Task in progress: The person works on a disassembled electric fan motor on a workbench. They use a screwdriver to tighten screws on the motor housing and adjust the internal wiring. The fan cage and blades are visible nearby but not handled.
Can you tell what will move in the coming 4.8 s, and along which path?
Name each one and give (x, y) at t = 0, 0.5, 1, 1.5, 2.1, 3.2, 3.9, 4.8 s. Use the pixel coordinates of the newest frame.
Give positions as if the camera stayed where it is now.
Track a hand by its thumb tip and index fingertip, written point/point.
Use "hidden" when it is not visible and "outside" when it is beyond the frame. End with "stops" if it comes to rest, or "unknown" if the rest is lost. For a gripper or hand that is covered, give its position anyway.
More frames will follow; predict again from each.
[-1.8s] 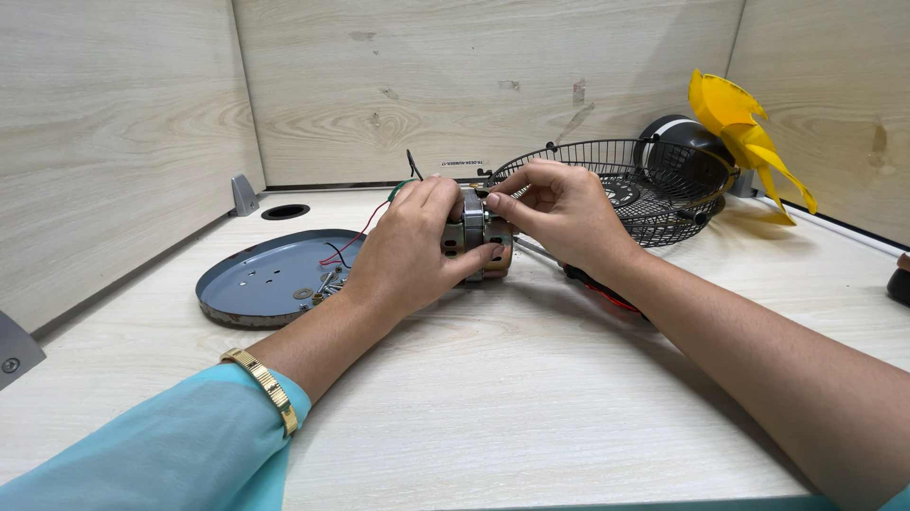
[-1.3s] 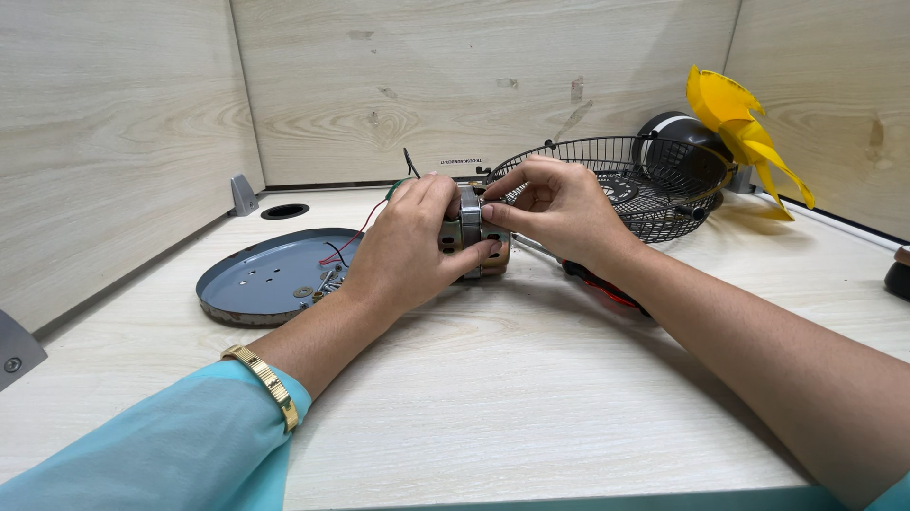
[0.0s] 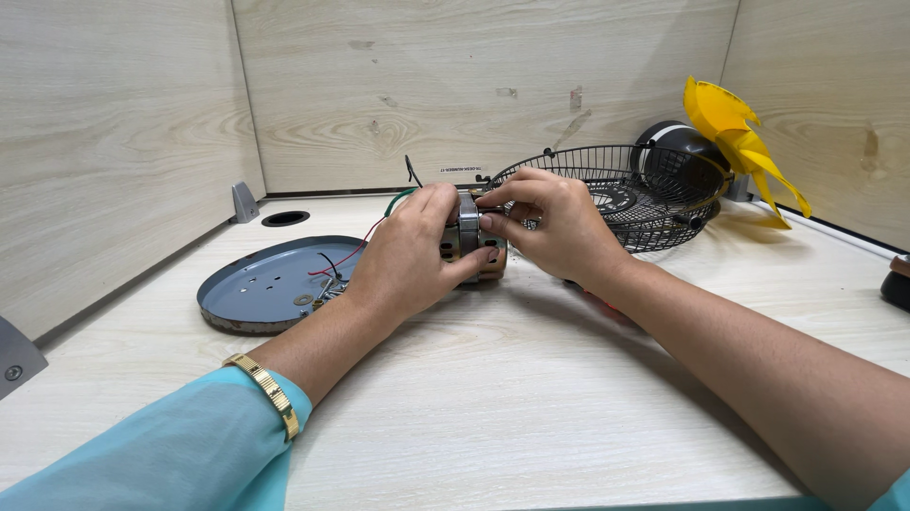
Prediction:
metal fan motor with wires: (469, 238) (470, 239) (471, 239) (477, 237) (465, 245) (461, 252) (458, 257) (457, 247)
red and black screwdriver: (596, 297) (596, 297) (596, 297) (596, 297) (596, 297) (581, 295) (522, 256) (528, 255)
left hand: (497, 256)/(459, 223) (496, 256)/(461, 215) (498, 257)/(460, 216) (507, 255)/(474, 202) (477, 231)/(465, 183) (469, 249)/(425, 147) (485, 241)/(423, 198) (491, 254)/(428, 210)
right hand: (480, 224)/(482, 209) (483, 215)/(486, 210) (486, 224)/(486, 211) (487, 203)/(486, 196) (492, 221)/(487, 184) (533, 262)/(561, 277) (498, 200)/(498, 245) (477, 226)/(500, 215)

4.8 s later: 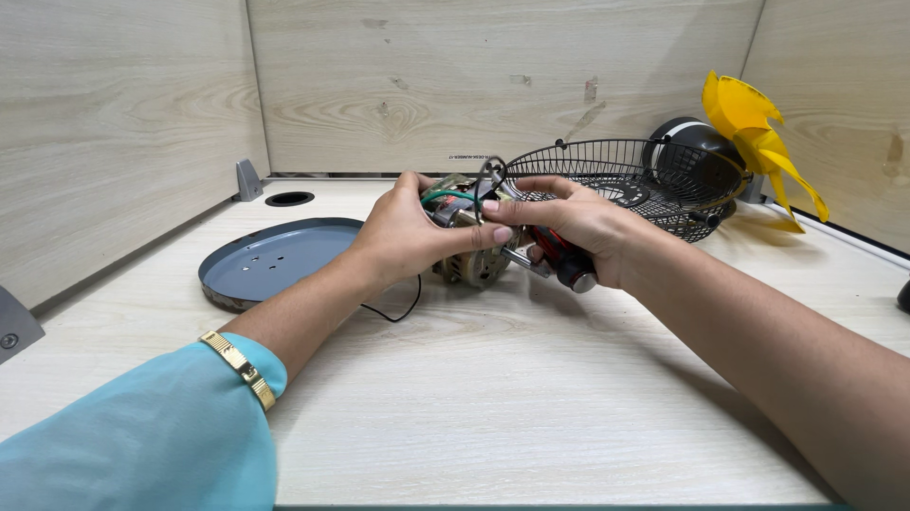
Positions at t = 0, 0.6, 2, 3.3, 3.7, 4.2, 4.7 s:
red and black screwdriver: (546, 240) (537, 202) (568, 156) (562, 213) (557, 222) (560, 219) (565, 230)
left hand: (503, 241)/(439, 194) (493, 239)/(432, 155) (449, 252)/(408, 164) (460, 237)/(416, 199) stops
right hand: (490, 212)/(513, 203) (519, 229)/(506, 156) (540, 179)/(574, 165) (547, 226)/(576, 208) (570, 248)/(568, 206) (546, 240)/(563, 211) (530, 233)/(562, 238)

